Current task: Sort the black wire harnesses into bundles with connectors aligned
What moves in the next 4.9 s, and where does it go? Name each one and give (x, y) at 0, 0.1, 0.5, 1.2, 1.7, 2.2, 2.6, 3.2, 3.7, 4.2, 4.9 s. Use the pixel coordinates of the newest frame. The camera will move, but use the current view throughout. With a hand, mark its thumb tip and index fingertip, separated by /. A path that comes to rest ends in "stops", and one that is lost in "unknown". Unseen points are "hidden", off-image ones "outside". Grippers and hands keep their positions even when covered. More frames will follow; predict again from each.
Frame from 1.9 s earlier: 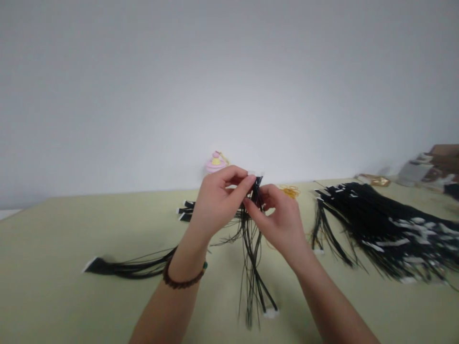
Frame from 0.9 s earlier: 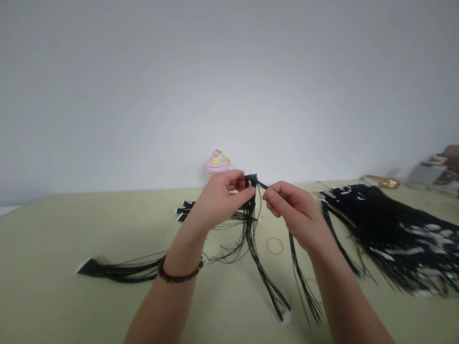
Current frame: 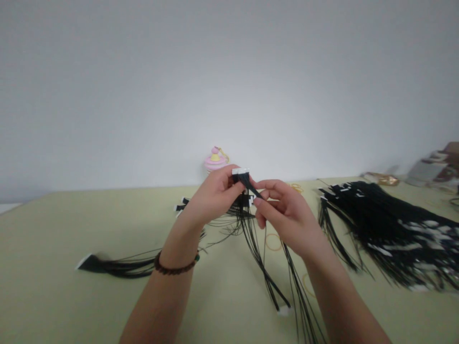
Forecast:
black wire harness with white connectors: (247, 225) (248, 227) (242, 221) (253, 216) (254, 225) (250, 217) (245, 210) (237, 203) (235, 204) (238, 210) (237, 237)
left hand: (252, 184)/(253, 183) (254, 185)/(256, 182) (245, 173)/(246, 170) (260, 181)/(263, 180) (257, 177)/(259, 176) (248, 168)/(254, 172) (239, 162)/(246, 166) (231, 156)/(234, 161) (227, 157)/(226, 154) (228, 161)/(234, 159) (243, 178)/(260, 162)
right hand: (255, 200)/(255, 191) (255, 197)/(253, 196) (261, 232)/(258, 239) (257, 265)/(251, 271) (264, 297)/(257, 295) (256, 272)/(263, 280) (255, 282)/(265, 277) (245, 289)/(257, 285) (246, 288)/(256, 285) (246, 286)/(255, 284) (272, 290)/(258, 256)

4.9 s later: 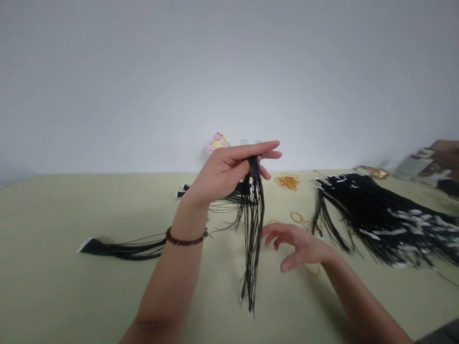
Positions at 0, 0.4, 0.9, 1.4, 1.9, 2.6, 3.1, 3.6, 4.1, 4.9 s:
black wire harness with white connectors: (253, 218) (254, 220) (256, 226) (258, 222) (251, 217) (262, 204) (289, 208) (278, 193) (269, 185) (263, 186)
left hand: (259, 161)/(279, 144) (261, 164)/(287, 153) (266, 172)/(295, 162) (276, 160)/(293, 145) (260, 151)/(270, 134) (273, 183)/(277, 183) (306, 211)/(300, 208) (288, 178)/(286, 182) (270, 167)/(269, 171) (275, 171)/(275, 169)
right hand: (279, 266)/(263, 238) (268, 172)/(268, 196) (269, 190)/(272, 193) (257, 282)/(254, 284) (260, 290)/(253, 296) (290, 198)/(287, 210) (327, 149)/(312, 158) (332, 150)/(315, 146) (332, 152)/(327, 148) (304, 163)/(311, 155)

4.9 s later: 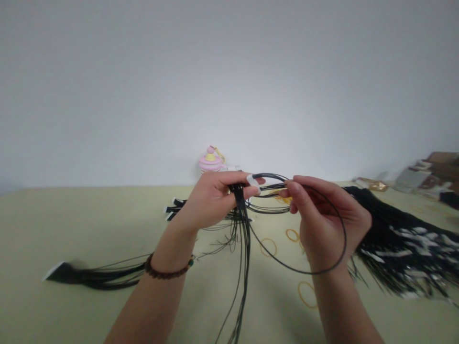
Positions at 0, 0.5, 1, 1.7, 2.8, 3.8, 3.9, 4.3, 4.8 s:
black wire harness with white connectors: (247, 208) (246, 209) (245, 211) (243, 222) (237, 225) stops
left hand: (260, 192)/(261, 188) (259, 193)/(261, 192) (258, 194)/(260, 190) (257, 201)/(262, 200) (257, 201)/(265, 200) (256, 199)/(266, 197) (256, 199)/(267, 199) (259, 200)/(266, 201) (266, 199)/(264, 209)
right hand: (290, 185)/(297, 176) (290, 184)/(296, 176) (289, 189)/(294, 179) (287, 208)/(287, 200) (279, 217)/(270, 217) (283, 215)/(275, 219) (282, 215)/(272, 218) (281, 214)/(269, 218) (271, 212)/(260, 219)

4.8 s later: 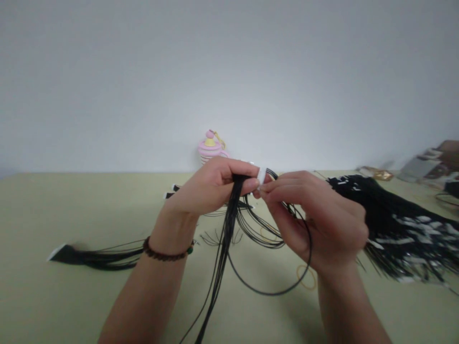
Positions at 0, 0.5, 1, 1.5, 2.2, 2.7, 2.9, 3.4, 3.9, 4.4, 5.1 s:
black wire harness with white connectors: (240, 212) (233, 225) (235, 203) (206, 198) (203, 200) (200, 200) (205, 198) (220, 200) (213, 196) (187, 186) (188, 187)
left hand: (270, 183)/(267, 195) (228, 187)/(253, 170) (229, 142)/(252, 137) (173, 124)/(185, 123) (182, 151)/(192, 124) (173, 171)/(190, 123) (181, 170)/(193, 123) (197, 169)/(210, 126) (201, 153)/(191, 111) (174, 134)/(159, 100) (173, 129)/(160, 104)
right hand: (276, 199)/(264, 206) (302, 193)/(295, 190) (251, 264)/(248, 258) (257, 283)/(254, 287) (247, 288)/(257, 278) (265, 264)/(271, 262) (294, 268)/(289, 264) (322, 277)/(320, 286) (290, 278)/(281, 264) (276, 239)/(269, 228) (268, 240)/(275, 238)

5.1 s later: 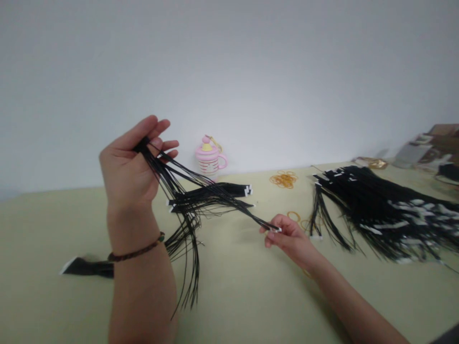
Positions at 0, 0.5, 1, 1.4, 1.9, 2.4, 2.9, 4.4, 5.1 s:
black wire harness with white connectors: (188, 191) (184, 190) (185, 192) (191, 194) (202, 199) (208, 207) (206, 206) (208, 215) (200, 212)
left hand: (169, 139)/(156, 118) (158, 144)/(148, 128) (159, 143)/(151, 133) (182, 143)/(176, 128) (200, 146)/(199, 134) (210, 149)/(208, 136) (211, 147)/(214, 131) (220, 150)/(222, 135) (199, 133)/(182, 109)
right hand: (268, 235)/(275, 232) (271, 239)/(273, 231) (267, 240)/(268, 230) (257, 251)/(260, 254) (250, 264)/(255, 265) (249, 255)/(252, 261) (242, 267)/(243, 265) (237, 298)/(233, 310) (239, 281)/(236, 303)

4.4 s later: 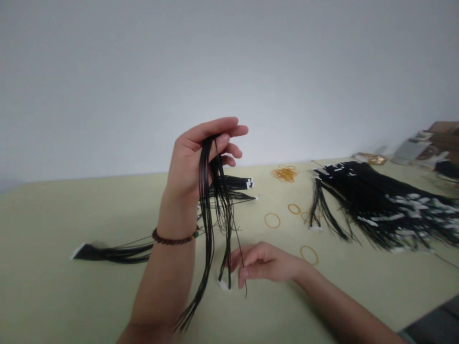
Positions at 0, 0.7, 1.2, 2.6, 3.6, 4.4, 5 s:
black wire harness with white connectors: (218, 203) (212, 199) (217, 198) (204, 202) (199, 205) (197, 200) (191, 197)
left hand: (232, 139)/(235, 124) (213, 121)/(198, 96) (215, 119)/(203, 99) (201, 147)/(204, 135) (201, 144)/(207, 127) (197, 139)/(203, 126) (186, 138)/(196, 122)
right hand: (244, 280)/(240, 290) (246, 264)/(244, 283) (254, 287)/(250, 313) (240, 274)/(245, 288) (236, 265)/(237, 276) (234, 276)/(237, 285) (240, 268)/(236, 284)

